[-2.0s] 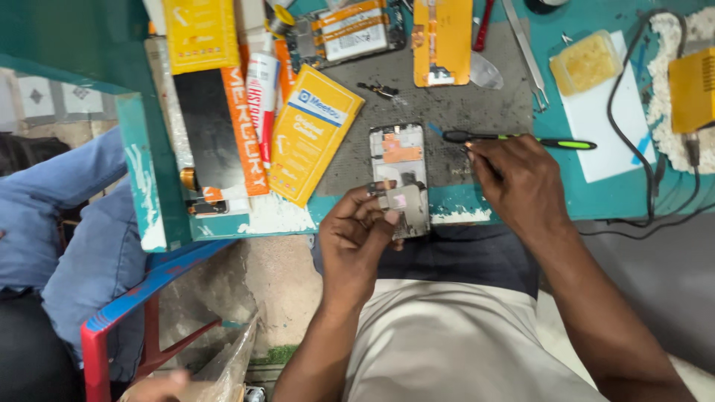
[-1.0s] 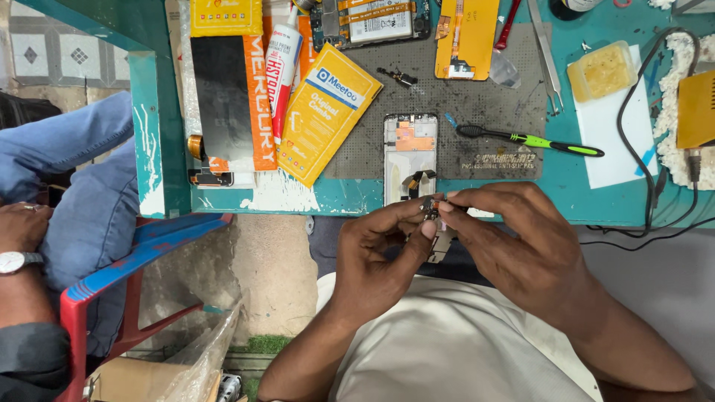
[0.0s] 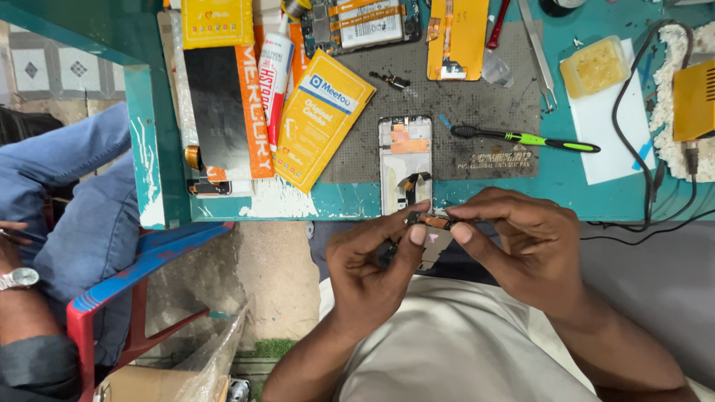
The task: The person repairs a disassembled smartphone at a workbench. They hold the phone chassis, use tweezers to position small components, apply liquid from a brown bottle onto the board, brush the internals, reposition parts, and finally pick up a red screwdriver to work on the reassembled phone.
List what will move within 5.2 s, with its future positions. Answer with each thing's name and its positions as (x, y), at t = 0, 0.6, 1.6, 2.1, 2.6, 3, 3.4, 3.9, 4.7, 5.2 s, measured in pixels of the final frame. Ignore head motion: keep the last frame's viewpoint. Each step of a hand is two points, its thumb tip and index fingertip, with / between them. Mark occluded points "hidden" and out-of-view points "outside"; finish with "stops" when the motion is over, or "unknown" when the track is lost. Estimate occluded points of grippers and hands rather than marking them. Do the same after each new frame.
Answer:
phone motherboard with metal shields: (425, 241) (427, 243) (425, 239) (413, 228) (411, 227) (425, 224) (482, 164) (479, 164) (490, 170) (524, 191)
phone chassis with flex cables: (406, 170) (406, 170) (406, 170) (406, 170) (406, 170) (406, 170) (406, 168) (412, 155) (420, 204) (433, 244)
left hand: (419, 227)/(422, 201) (419, 232)/(422, 205) (416, 224)/(421, 202) (413, 222)/(408, 227) (413, 220)/(404, 227) (417, 222)/(406, 202) (433, 186)/(376, 158) (424, 194)/(379, 156) (376, 234)/(397, 177) (398, 214)/(422, 225)
right hand: (462, 232)/(458, 211) (456, 227)/(456, 214) (457, 224)/(454, 215) (451, 230)/(451, 215) (445, 230)/(446, 220) (457, 232)/(452, 197) (498, 182)/(503, 150) (489, 188)/(500, 155) (489, 197)/(493, 172) (515, 226)/(538, 201)

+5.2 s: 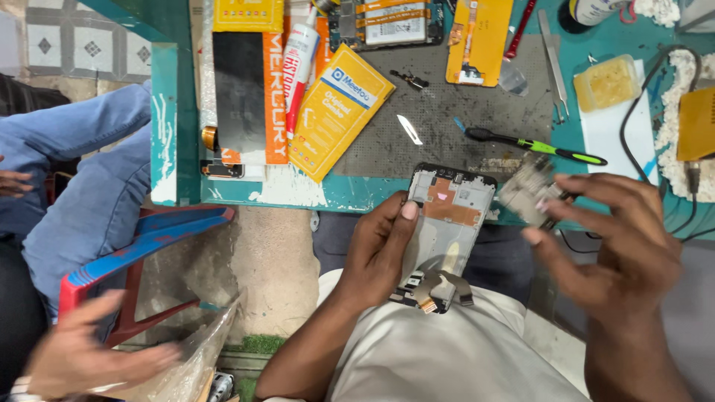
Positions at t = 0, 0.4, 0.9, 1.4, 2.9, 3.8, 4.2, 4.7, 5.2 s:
phone motherboard with metal shields: (534, 192) (460, 212) (466, 212) (605, 151) (473, 208) (458, 207) (472, 210) (484, 219) (486, 221)
phone chassis with flex cables: (442, 237) (447, 251) (449, 251) (453, 248) (456, 248) (451, 247) (459, 248) (465, 251) (467, 252)
left hand: (411, 206)/(432, 219) (417, 220)/(430, 245) (420, 220)/(428, 248) (418, 216)/(436, 237) (429, 217)/(440, 243) (450, 233)/(454, 227) (453, 236)/(459, 229) (424, 227)/(446, 222) (436, 227)/(445, 217)
right hand: (523, 226)/(548, 201) (477, 255)/(476, 227) (488, 253)/(491, 233) (613, 194)/(596, 125) (478, 241)/(486, 217) (481, 243)/(470, 217) (485, 236)/(510, 166) (498, 233)/(513, 186) (497, 242)/(516, 193)

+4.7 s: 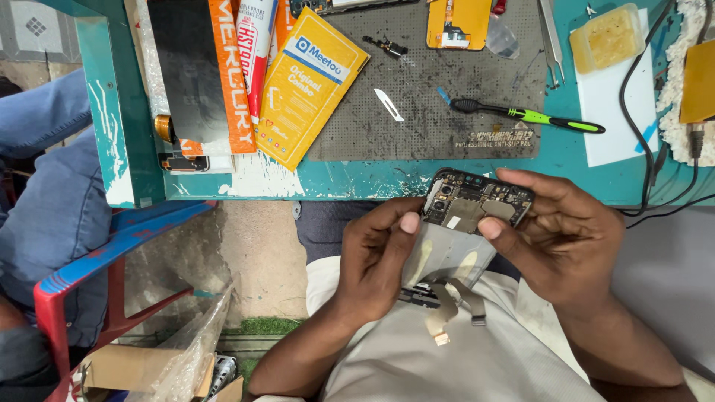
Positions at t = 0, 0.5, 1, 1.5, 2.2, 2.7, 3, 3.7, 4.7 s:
phone motherboard with metal shields: (476, 205) (478, 208) (476, 209) (475, 214) (470, 222) (478, 208) (487, 224) (486, 234) (454, 198)
left hand: (411, 219)/(435, 210) (423, 218)/(433, 206) (425, 217)/(432, 200) (419, 224)/(428, 204) (418, 222)/(425, 202) (441, 239)/(441, 207) (450, 252)/(449, 216) (456, 262)/(456, 228) (421, 213)/(421, 203)
right hand: (492, 220)/(507, 167) (490, 230)/(511, 176) (489, 227)/(511, 176) (490, 233)/(513, 183) (481, 247)/(509, 192) (494, 222)/(516, 176) (470, 250)/(496, 185) (467, 259)/(491, 203) (479, 223)/(486, 162)

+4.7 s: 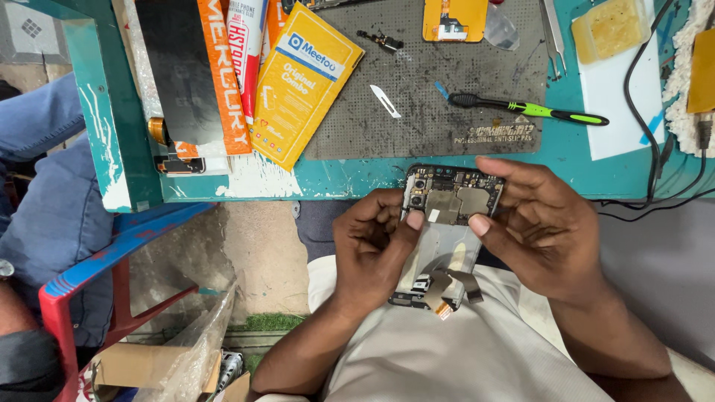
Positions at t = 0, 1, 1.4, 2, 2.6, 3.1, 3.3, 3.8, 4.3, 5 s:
phone motherboard with metal shields: (452, 197) (367, 186) (370, 184) (406, 166) (428, 161) (423, 162) (424, 160) (428, 156) (427, 160) (408, 137)
phone chassis with flex cables: (442, 238) (373, 228) (377, 225) (406, 217) (430, 223) (419, 224) (419, 224) (429, 220) (430, 222) (407, 194)
small camera module with copper flex: hidden outside outside (461, 150) (438, 176) (430, 172) (432, 170) (446, 169) (447, 170) (418, 152)
brown bottle with white label: hidden outside outside outside outside outside outside (594, 82) (586, 95) (582, 65)
left hand: (420, 212)/(420, 202) (365, 201)/(358, 198) (369, 197)/(362, 193) (402, 182)/(394, 165) (436, 192)/(435, 179) (424, 188)/(422, 181) (426, 188)/(424, 179) (440, 186)/(438, 177) (442, 188)/(440, 178) (415, 165)/(412, 157)
right hand: (478, 222)/(485, 160) (396, 40)/(391, 24) outside (463, 166)/(468, 160) (452, 199)/(481, 183) outside outside (546, 116)/(532, 119) (542, 135)/(523, 137) (572, 95)/(556, 74)

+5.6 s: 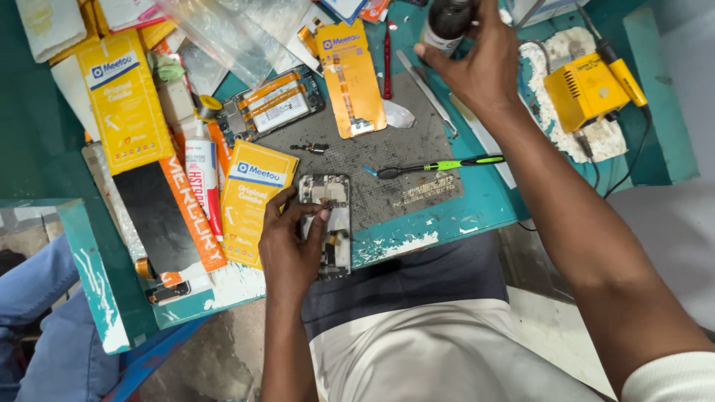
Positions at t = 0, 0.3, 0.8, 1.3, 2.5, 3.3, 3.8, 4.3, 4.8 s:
green and black toothbrush: (442, 166) (442, 166) (442, 166) (442, 166) (442, 166) (442, 166) (448, 216) (420, 238) (419, 241)
small camera module with copper flex: (327, 204) (302, 205) (312, 270) (319, 275) (339, 277) (355, 258) (355, 233) (364, 238) (345, 235)
brown bottle with white label: (448, 22) (441, 43) stops
left hand: (324, 211)/(316, 203) (301, 223)/(296, 216) (307, 278)/(302, 271) (311, 286)/(306, 271) (335, 290)/(329, 276) (356, 275)/(346, 266) (358, 254)/(346, 247) (370, 251)/(361, 247) (349, 255)/(336, 249)
right hand: (421, 49)/outside (452, 159)/(461, 146) (620, 141)/(627, 121) (616, 136)/(624, 124) (615, 133)/(633, 120) (462, 175)/(466, 160) (422, 207)/(423, 196) (405, 236)/(409, 227) (394, 234)/(391, 223)

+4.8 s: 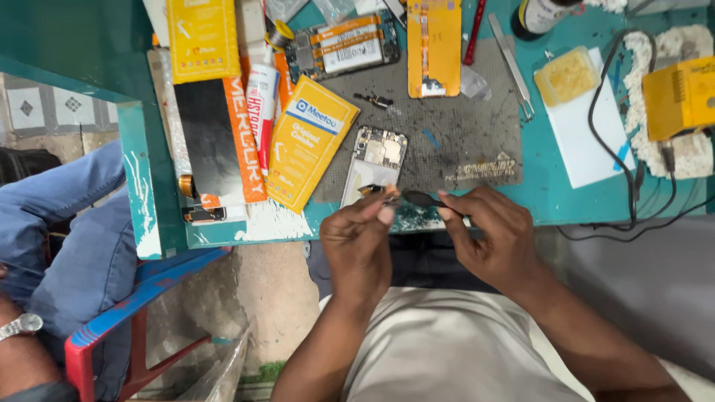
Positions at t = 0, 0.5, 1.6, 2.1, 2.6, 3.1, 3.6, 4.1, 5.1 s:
phone motherboard with metal shields: (381, 147) (381, 147) (408, 157) (409, 159) stops
phone chassis with flex cables: (372, 179) (372, 179) (380, 179) (381, 180) (386, 181) stops
green and black toothbrush: (469, 218) (467, 178) (475, 179) (465, 180) (520, 179) (527, 167) stops
small camera module with copper flex: (390, 197) (359, 201) hidden hidden hidden (444, 194) (442, 202) (441, 209) hidden
left hand: (389, 218)/(378, 209) (356, 205)/(350, 201) (409, 232)/(408, 222) (405, 230)/(407, 221) (418, 231)/(414, 221) (434, 214)/(429, 200) (441, 217)/(431, 207) (438, 217)/(441, 206) (377, 199)/(352, 165)
right hand: (441, 207)/(442, 194) (436, 165)/(438, 156) (449, 180)/(433, 157) (443, 181)/(426, 156) (497, 171)/(491, 155) (461, 207)/(453, 183) (452, 211)/(446, 207) (450, 228)/(450, 212) (415, 198)/(417, 188)

